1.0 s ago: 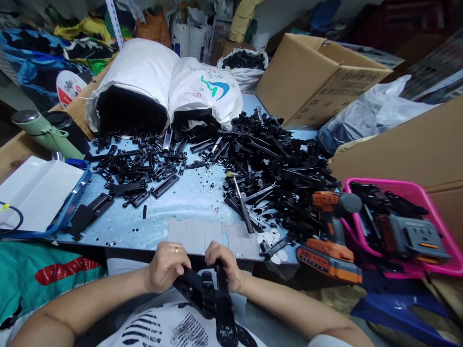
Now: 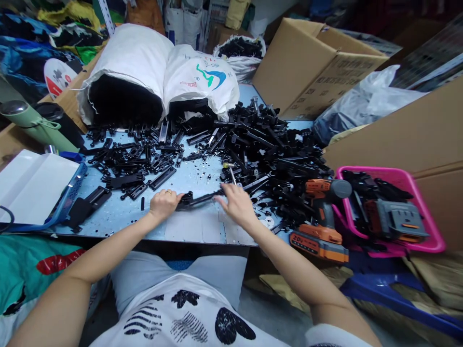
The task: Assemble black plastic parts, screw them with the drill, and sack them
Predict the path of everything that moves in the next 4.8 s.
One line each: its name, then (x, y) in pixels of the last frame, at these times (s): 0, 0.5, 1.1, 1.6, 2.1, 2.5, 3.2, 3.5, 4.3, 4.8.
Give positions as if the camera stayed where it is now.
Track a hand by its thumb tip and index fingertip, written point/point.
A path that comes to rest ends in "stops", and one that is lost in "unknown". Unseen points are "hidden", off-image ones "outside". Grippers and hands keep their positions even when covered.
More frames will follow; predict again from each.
small hammer: (233, 178) (224, 182) (210, 195) (240, 190) stops
black plastic folding bracket: (197, 200) (195, 197) (191, 197) (201, 219) (207, 252) (199, 179) (191, 180) stops
black plastic folding bracket: hidden hidden hidden hidden hidden hidden (190, 180) (197, 209) (194, 209) (191, 200)
small black plastic clip: hidden hidden hidden hidden hidden hidden (156, 168) (175, 192) (178, 199) hidden
left hand: (184, 196)/(173, 199) (173, 200)/(180, 193) (176, 198)/(177, 193) (191, 215)/(179, 215) (199, 252)/(208, 221) (191, 181)/(188, 171) (162, 168)/(158, 163) (175, 196)/(176, 188) (179, 203)/(178, 190) (183, 203)/(185, 189)
right hand: (216, 200)/(221, 188) (231, 193)/(229, 199) (221, 200)/(223, 207) (213, 226)/(221, 220) (208, 211)/(192, 200) (200, 139)/(198, 139) (192, 181)/(192, 165) (191, 221)/(193, 212) (191, 194)/(185, 181) (190, 202)/(186, 184)

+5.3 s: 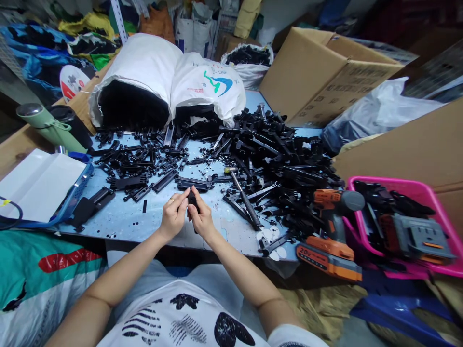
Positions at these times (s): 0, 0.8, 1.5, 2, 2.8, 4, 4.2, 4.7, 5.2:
black plastic folding bracket: (193, 205) (187, 215) (188, 220) (194, 220) (187, 219) (193, 218) (195, 220) (219, 293) (205, 213)
black plastic arm piece: hidden (233, 159) (204, 223) (217, 220) (217, 220) hidden hidden hidden hidden
left hand: (185, 202)/(191, 190) (188, 216)/(188, 212) (196, 227)/(195, 213) (207, 223)/(206, 206) (173, 194)/(170, 191) (193, 224)/(192, 209) (192, 225)/(191, 213) (202, 262)/(200, 262) (212, 225)/(209, 202)
right hand: (186, 207)/(187, 188) (232, 170)/(228, 164) (206, 226)/(210, 220) (218, 204)/(220, 202) (225, 175)/(224, 172) (207, 228)/(202, 212) (207, 228)/(200, 215) (242, 293)/(239, 268) (197, 169)/(194, 166)

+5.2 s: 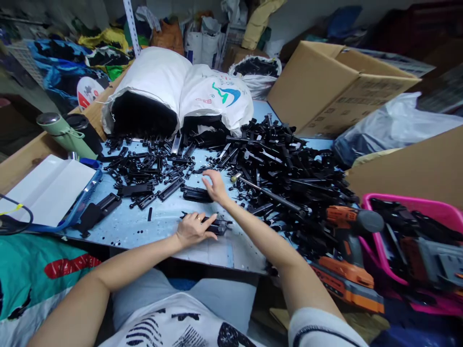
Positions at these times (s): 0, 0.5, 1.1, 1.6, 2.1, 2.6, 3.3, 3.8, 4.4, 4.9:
black plastic folding bracket: (197, 195) (204, 178) stops
black plastic folding bracket: (211, 226) (193, 195) stops
black plastic folding bracket: hidden hidden (200, 223) (202, 227) (203, 222) (201, 224) (194, 230) (196, 234) (204, 235) (204, 235)
small black plastic clip: hidden hidden (171, 202) (188, 214) hidden hidden hidden hidden hidden hidden
left hand: (218, 239)/(216, 215) (156, 172)/(158, 168) (172, 204)/(175, 197) (190, 219)/(192, 208) (191, 225)/(196, 213) (193, 219)/(198, 205) (193, 230)/(202, 221) (210, 253)/(206, 230) (226, 222)/(223, 209) (189, 209)/(187, 206)
right hand: (204, 180)/(201, 177) (192, 150)/(189, 150) (206, 227)/(204, 214) (200, 216)/(195, 201) (204, 227)/(199, 207) (197, 226)/(200, 203) (224, 245)/(223, 239) (219, 249)/(222, 244) (228, 225)/(231, 223) (220, 224)/(221, 223)

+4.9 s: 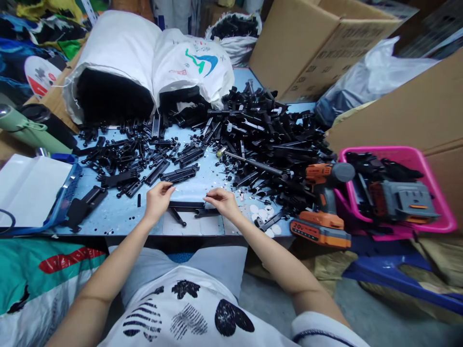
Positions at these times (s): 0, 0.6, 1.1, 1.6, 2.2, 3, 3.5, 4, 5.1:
black plastic folding bracket: (188, 207) (185, 207) (186, 210) (197, 209) (215, 263) (185, 179) (179, 180) stops
black plastic folding bracket: hidden hidden hidden hidden hidden (156, 126) (161, 123) (204, 207) (187, 198)
small black plastic clip: hidden hidden hidden hidden hidden hidden hidden (157, 169) (177, 193)
left hand: (175, 188)/(174, 186) (173, 205)/(176, 201) (170, 206)/(174, 203) (196, 214)/(194, 200) (188, 281)/(215, 242) (181, 173)/(179, 163) (141, 143)/(137, 143) (157, 172)/(158, 165) (178, 200)/(180, 186)
right hand: (207, 198)/(209, 197) (205, 211)/(200, 202) (207, 213)/(201, 203) (207, 214)/(211, 202) (187, 234)/(183, 228) (158, 129)/(163, 124) (159, 132)/(158, 128) (204, 211)/(205, 200) (186, 200)/(182, 184)

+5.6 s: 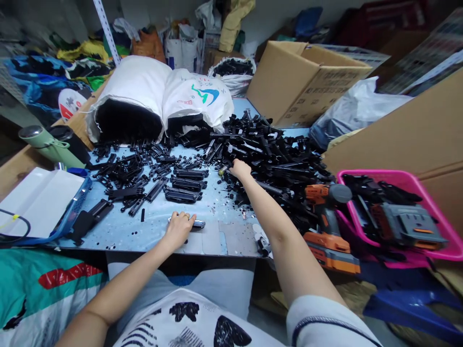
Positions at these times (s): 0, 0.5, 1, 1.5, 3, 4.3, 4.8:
black plastic folding bracket: (190, 224) (182, 222) (186, 227) (186, 225) (190, 223) (201, 227) (214, 292)
black plastic arm piece: hidden (209, 205) (203, 233) (201, 230) (208, 233) hidden hidden
left hand: (187, 222)/(195, 216) (195, 225)/(197, 216) (202, 240)/(198, 220) (200, 236)/(196, 217) (170, 212)/(174, 212) (203, 233)/(202, 219) (190, 260)/(194, 268)
right hand: (233, 169)/(235, 166) (215, 210)/(220, 202) (207, 236)/(211, 232) (206, 234)/(210, 229) (211, 221)/(207, 223) (213, 234)/(210, 223) (230, 298)/(226, 272)

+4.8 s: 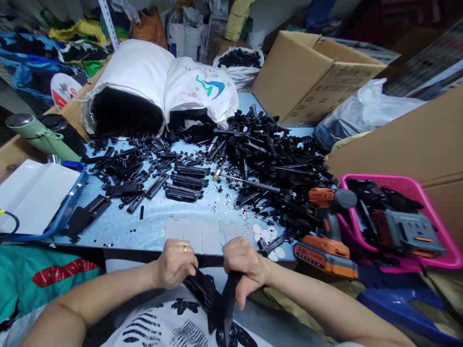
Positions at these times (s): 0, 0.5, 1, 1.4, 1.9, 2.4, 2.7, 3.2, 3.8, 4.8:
black plastic folding bracket: (216, 299) (191, 215) (178, 205) stops
black plastic folding bracket: hidden hidden hidden hidden hidden (200, 233) (189, 213) (195, 219) (196, 213) (186, 211)
small black plastic clip: hidden hidden hidden hidden (187, 220) (164, 212) (179, 215) hidden hidden hidden
left hand: (192, 267)/(195, 273) (199, 224)/(193, 206) (164, 168)/(165, 167) (164, 165)/(165, 164) (188, 226)/(192, 214) (164, 214)/(169, 207) (179, 221)/(181, 210) (186, 227)/(189, 213) (188, 221)/(190, 205) (179, 216)/(181, 202)
right hand: (232, 306)/(228, 276) (187, 170)/(185, 164) (197, 139)/(196, 139) (196, 141)/(195, 141) (190, 143)/(188, 145) (213, 236)/(204, 230) (188, 221)/(184, 207) (195, 224)/(192, 207) (193, 222)/(195, 202) (187, 218)/(186, 201)

